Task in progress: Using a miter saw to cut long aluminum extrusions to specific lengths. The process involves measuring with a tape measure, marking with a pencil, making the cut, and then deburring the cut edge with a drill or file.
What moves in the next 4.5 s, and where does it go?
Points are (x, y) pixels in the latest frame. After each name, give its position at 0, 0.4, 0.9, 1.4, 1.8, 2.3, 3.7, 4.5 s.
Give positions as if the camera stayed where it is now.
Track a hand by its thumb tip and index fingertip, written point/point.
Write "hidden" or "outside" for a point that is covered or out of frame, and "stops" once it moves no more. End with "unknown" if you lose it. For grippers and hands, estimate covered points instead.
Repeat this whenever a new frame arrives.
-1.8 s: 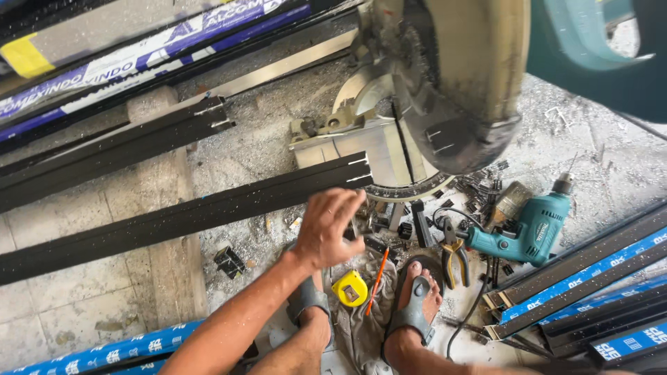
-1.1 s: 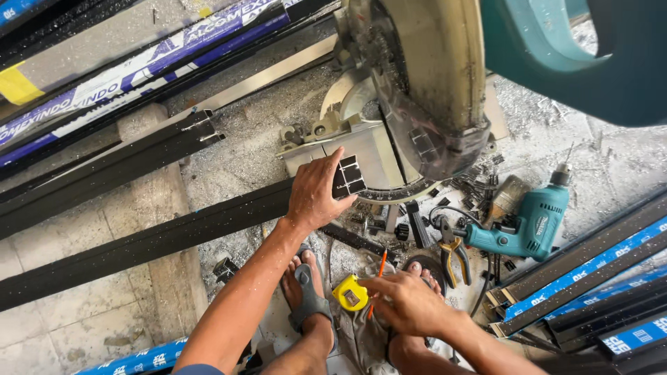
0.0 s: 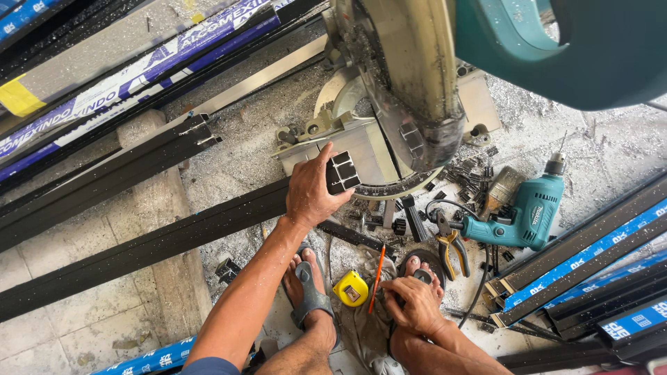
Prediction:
long black aluminum extrusion: (177, 236) (177, 237) (148, 251) (157, 242) (172, 224) (166, 226) (164, 229) (160, 230)
miter saw with teal handle: (422, 68) (422, 68) (422, 68) (419, 42) (386, 103) (410, 121) stops
left hand: (354, 195)/(330, 149) (353, 192)/(334, 152) (338, 262)/(334, 236) (288, 212)/(267, 175) (307, 197)/(278, 154) (303, 198)/(280, 157) (310, 197)/(279, 159) (310, 198)/(279, 159)
right hand: (388, 299)/(381, 293) (389, 298)/(382, 292) (562, 68)/(571, 40) outside (509, 122)/outside (495, 183)/(556, 87) (491, 189)/(552, 99) (490, 189)/(551, 103)

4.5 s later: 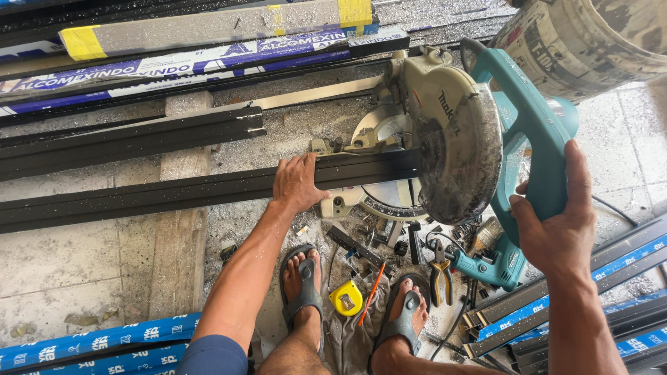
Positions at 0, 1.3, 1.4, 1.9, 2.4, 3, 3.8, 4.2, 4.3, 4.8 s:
right hand: (519, 204)/(575, 149) (519, 206)/(574, 151) (519, 206)/(574, 152) (518, 207)/(573, 152) (518, 207)/(573, 153) (514, 209)/(569, 159) (511, 214)/(564, 168) stops

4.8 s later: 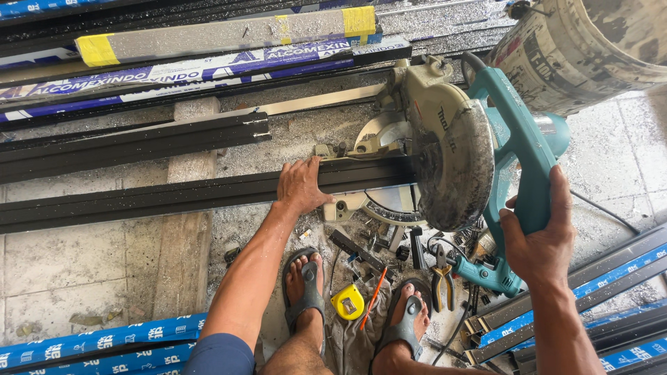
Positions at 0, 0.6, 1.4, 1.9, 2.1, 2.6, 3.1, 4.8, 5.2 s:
long black aluminum extrusion: (208, 193) (208, 193) (214, 211) (230, 204) (230, 203) (233, 203) (250, 202) (201, 218) (199, 217)
miter saw with teal handle: (473, 152) (480, 143) (498, 116) stops
teal electric drill: (498, 273) (498, 273) (498, 273) (498, 273) (498, 273) (498, 273) (503, 270) (519, 237) (417, 197)
left hand: (337, 207)/(320, 167) (336, 208)/(318, 165) (298, 235)/(288, 195) (385, 240)/(375, 187) (384, 226)/(381, 180) (377, 217)/(378, 178) (378, 218)/(381, 182) (380, 223)/(378, 189) (380, 223)/(377, 188)
right hand: (509, 218)/(560, 174) (520, 200)/(582, 139) (388, 281)/(359, 260) (397, 229)/(396, 183) (392, 224)/(390, 178) (430, 237)/(456, 209) (506, 277)/(512, 287) (614, 295)/(618, 255) (409, 215)/(434, 187)

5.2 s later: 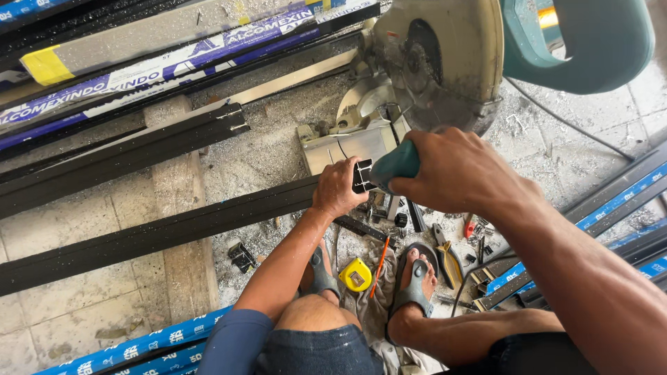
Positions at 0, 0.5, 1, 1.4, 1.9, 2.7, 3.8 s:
long black aluminum extrusion: (188, 224) (192, 223) (200, 223) (211, 225) (216, 224) (217, 225) (204, 219)
teal electric drill: (401, 167) (392, 167) (382, 172) (384, 174) (384, 175) (382, 177) (389, 149)
right hand: (386, 194)/(410, 160) (379, 198)/(398, 162) (373, 202)/(390, 168) (376, 201)/(393, 169) (382, 200)/(393, 170) (382, 203)/(389, 176) (387, 181)/(396, 143)

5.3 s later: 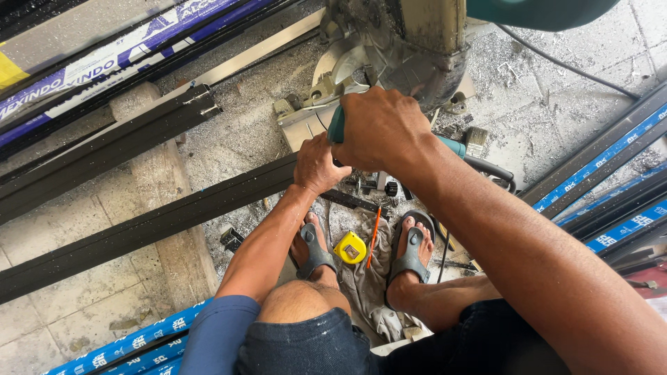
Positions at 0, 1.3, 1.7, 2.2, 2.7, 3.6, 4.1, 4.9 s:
long black aluminum extrusion: (175, 217) (175, 215) (174, 217) (160, 217) (160, 217) (143, 231) (137, 235) (144, 230)
teal electric drill: (342, 125) (342, 125) (345, 127) (373, 126) (352, 136) (339, 145) (337, 148) (349, 154)
small black profile offcut: hidden hidden (337, 158) (340, 174) (362, 182) stops
left hand: (354, 168)/(337, 144) (351, 168)/(336, 144) (351, 169)/(336, 139) (346, 188)/(327, 158) (333, 193)/(320, 178) (306, 193)/(282, 167) stops
right hand: (341, 153)/(352, 126) (343, 159)/(353, 138) (340, 161)/(349, 126) (373, 157)/(379, 122) (352, 161)/(367, 138) (335, 180)/(354, 140) (331, 181)/(353, 144) (345, 182)/(363, 138)

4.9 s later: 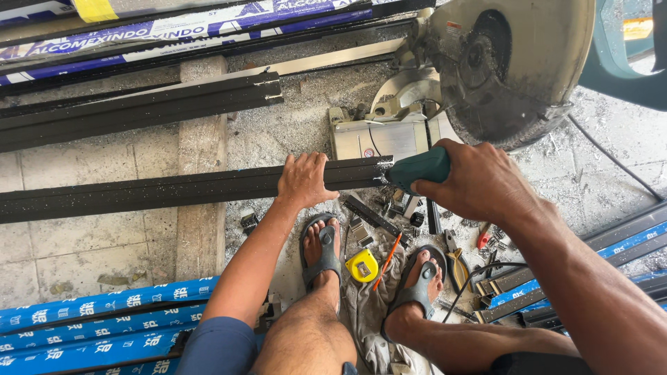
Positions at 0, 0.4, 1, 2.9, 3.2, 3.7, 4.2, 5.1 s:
long black aluminum extrusion: (198, 187) (198, 189) (192, 190) (118, 270) (82, 334) (134, 253) (11, 201) outside
left hand: (339, 200)/(324, 169) (340, 198)/(325, 169) (340, 198)/(324, 169) (317, 236)/(322, 218) (364, 259)/(346, 241) (141, 211)/(143, 246) (40, 160)/(63, 178) (211, 213)/(190, 170)

